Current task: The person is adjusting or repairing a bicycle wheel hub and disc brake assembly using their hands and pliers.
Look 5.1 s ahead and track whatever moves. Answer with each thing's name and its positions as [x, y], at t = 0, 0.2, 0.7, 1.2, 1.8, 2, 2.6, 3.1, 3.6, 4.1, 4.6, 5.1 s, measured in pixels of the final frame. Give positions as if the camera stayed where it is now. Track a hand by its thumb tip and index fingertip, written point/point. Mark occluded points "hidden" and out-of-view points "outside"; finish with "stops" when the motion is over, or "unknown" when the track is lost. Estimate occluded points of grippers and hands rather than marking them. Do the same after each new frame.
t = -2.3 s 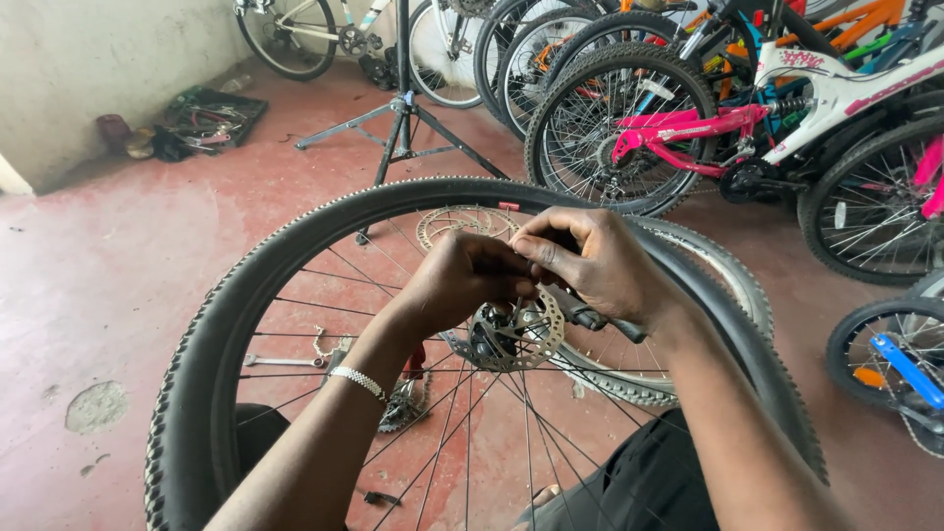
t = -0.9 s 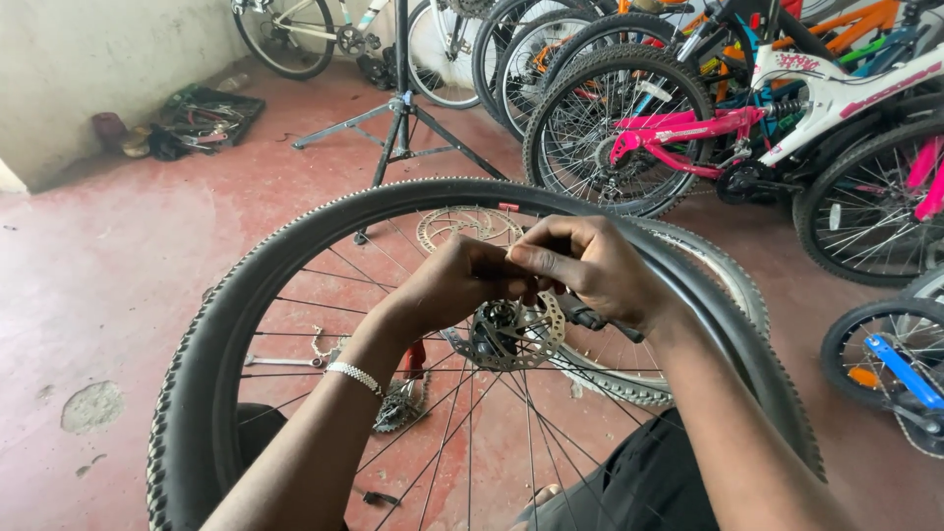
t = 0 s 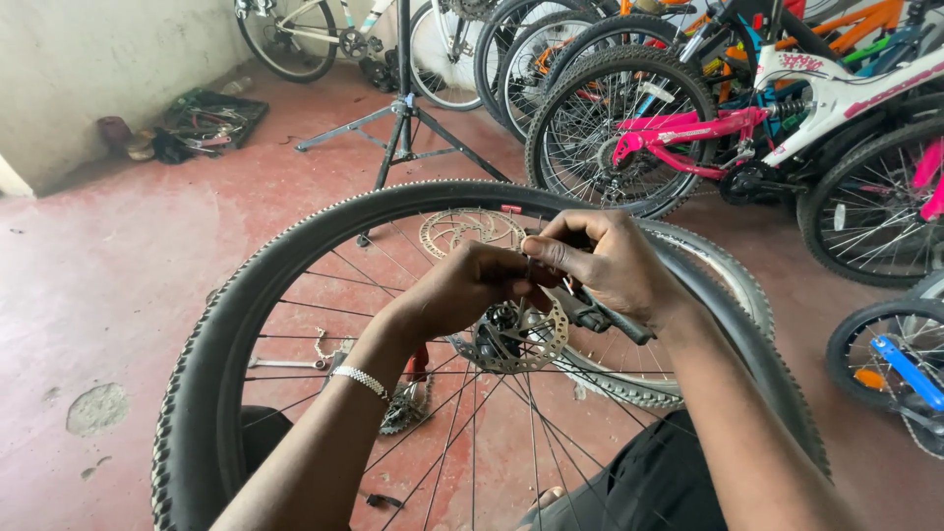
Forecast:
left hand: [538, 292]/[553, 286] [541, 301]/[535, 279] [533, 295]/[537, 285] [535, 297]/[540, 289] [536, 307]/[531, 285] [535, 304]/[535, 285] [536, 294]/[542, 281] [533, 286]/[534, 273] [542, 294]/[546, 281] [533, 291]/[531, 283] stops
right hand: [524, 246]/[538, 260] [520, 248]/[554, 267] [533, 256]/[525, 253] [519, 263]/[518, 271] [543, 269]/[550, 285] [541, 277]/[539, 275] [524, 254]/[538, 263] [535, 261]/[537, 253] [512, 253]/[520, 259] [523, 249]/[536, 272] [506, 246]/[526, 264] [526, 256]/[543, 264]

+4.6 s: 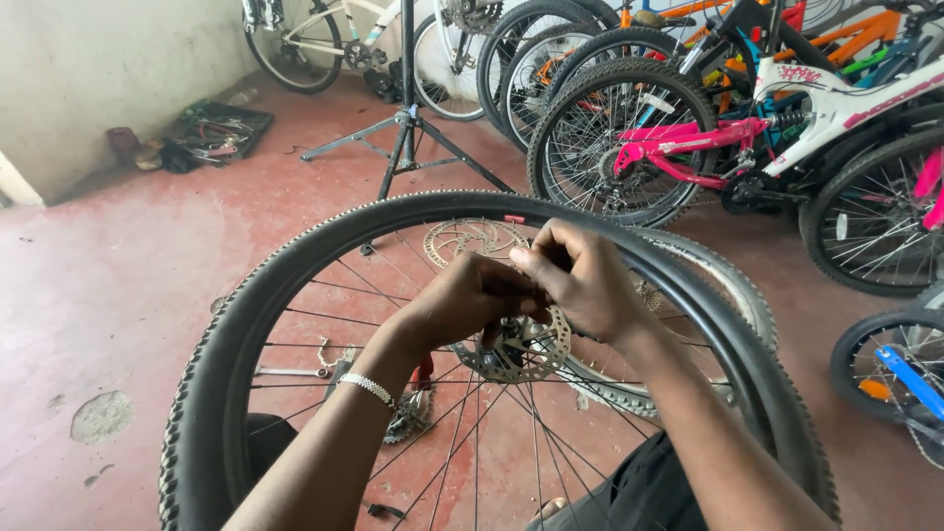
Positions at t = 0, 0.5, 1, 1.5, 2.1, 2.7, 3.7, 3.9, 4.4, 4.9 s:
left hand: [534, 308]/[538, 295] [534, 304]/[538, 295] [529, 308]/[533, 306] [534, 319]/[538, 312] [540, 316]/[540, 304] [537, 315]/[541, 306] [526, 317]/[524, 301] [522, 318]/[519, 302] [515, 309]/[521, 297] [531, 315]/[521, 290]
right hand: [511, 255]/[531, 273] [530, 265]/[547, 273] [512, 264]/[512, 278] [530, 247]/[529, 228] [525, 279]/[531, 280] [522, 275]/[545, 293] [520, 277]/[511, 267] [520, 276]/[508, 260] [537, 273]/[513, 281] [500, 272]/[503, 260]

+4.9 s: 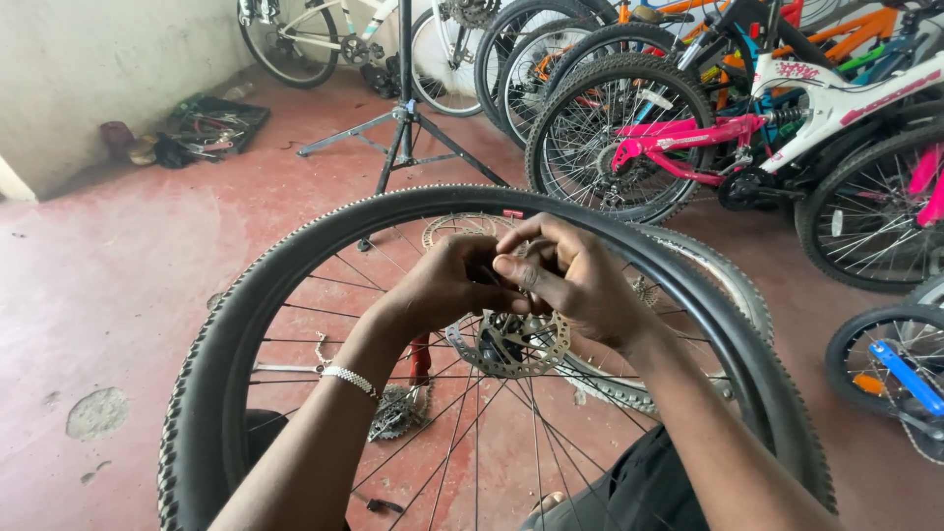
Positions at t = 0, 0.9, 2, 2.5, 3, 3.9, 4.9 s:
right hand: [498, 266]/[501, 254] [534, 270]/[520, 254] [508, 274]/[515, 277] [519, 261]/[536, 271] [522, 265]/[522, 263] [523, 271]/[528, 283] [506, 264]/[543, 290]

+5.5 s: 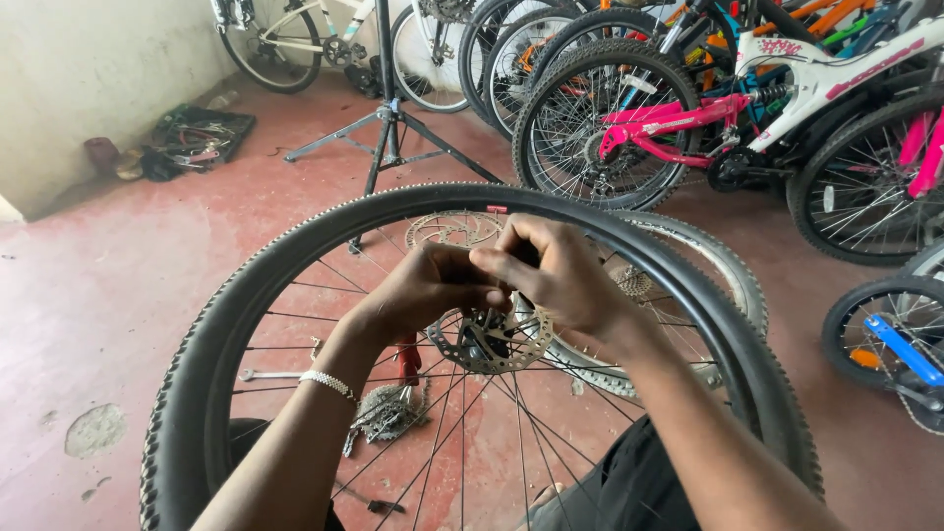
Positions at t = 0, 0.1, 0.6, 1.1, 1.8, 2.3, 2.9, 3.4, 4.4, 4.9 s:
small metal hex key: hidden hidden [492, 288] hidden hidden [486, 309] [491, 297] [487, 310] hidden hidden
left hand: [499, 305]/[498, 292] [498, 303]/[496, 294] [495, 302]/[498, 295] [495, 298]/[490, 287] [499, 303]/[503, 292] [497, 299]/[501, 293] [492, 297]/[501, 291] [487, 305]/[493, 299] [485, 301]/[498, 290] [484, 284]/[495, 270]
right hand: [477, 258]/[499, 278] [471, 250]/[497, 272] [499, 263]/[491, 269] [476, 264]/[504, 271] [483, 242]/[485, 251] [476, 265]/[479, 266] [484, 250]/[494, 273] [471, 276]/[482, 293] [481, 241]/[512, 293] [460, 232]/[498, 276]

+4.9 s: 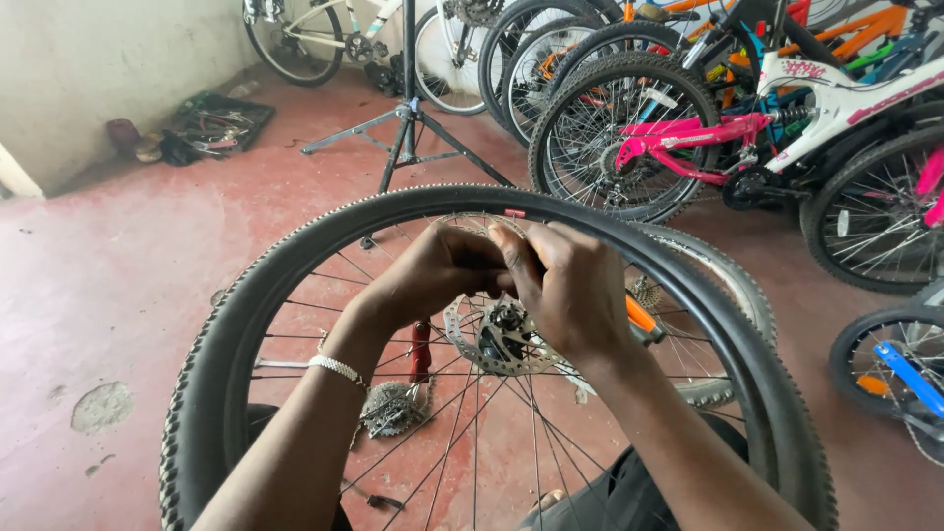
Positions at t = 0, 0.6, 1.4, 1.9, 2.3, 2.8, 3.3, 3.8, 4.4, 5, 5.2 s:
small metal hex key: hidden hidden [516, 276] [515, 281] [514, 285] [512, 289] [510, 280] [507, 271] [502, 268] stops
left hand: [508, 283]/[519, 269] [502, 286]/[509, 276] [513, 297]/[512, 282] [505, 290]/[514, 277] [509, 299]/[513, 287] [507, 296]/[500, 279] [499, 291]/[511, 281] [500, 291]/[513, 276] [505, 292]/[508, 278] [504, 285]/[509, 260] [501, 283]/[503, 263]
right hand: [492, 228]/[525, 275] [487, 240]/[518, 279] [501, 237]/[505, 253] [495, 256]/[508, 265] [494, 238]/[489, 228] [500, 248]/[501, 267] [494, 256]/[489, 251] [520, 251]/[507, 262] [491, 245]/[504, 256] [506, 249]/[518, 256] [494, 254]/[514, 261]

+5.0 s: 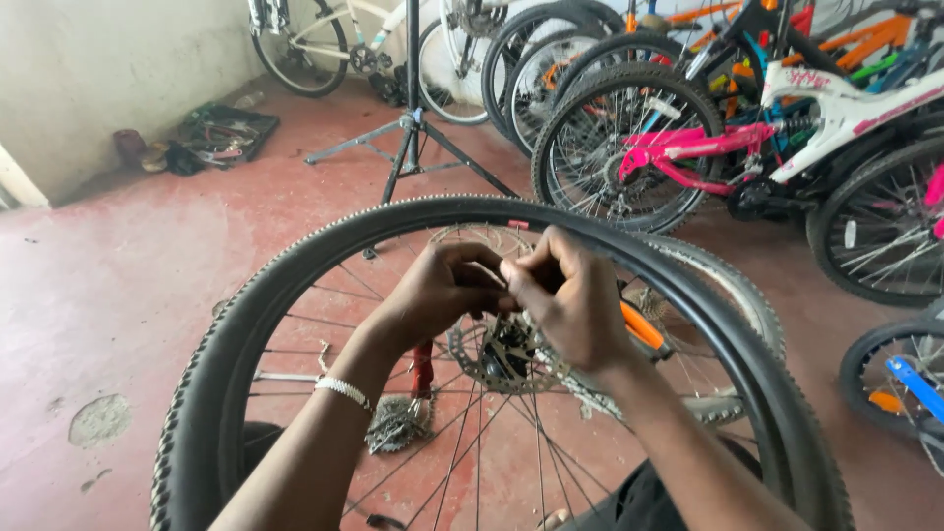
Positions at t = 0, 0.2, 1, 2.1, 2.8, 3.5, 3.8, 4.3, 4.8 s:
small metal hex key: [499, 283] [501, 284] [509, 289] hidden [503, 308] hidden hidden hidden hidden
left hand: [506, 302]/[511, 277] [503, 300]/[505, 280] [507, 306]/[508, 291] stops
right hand: [508, 267]/[520, 273] [496, 272]/[516, 279] [518, 263]/[497, 258] [498, 267]/[494, 269] [504, 259]/[529, 291] [504, 253]/[519, 272] [502, 270]/[498, 277] [526, 262]/[501, 256] [495, 253]/[527, 286]

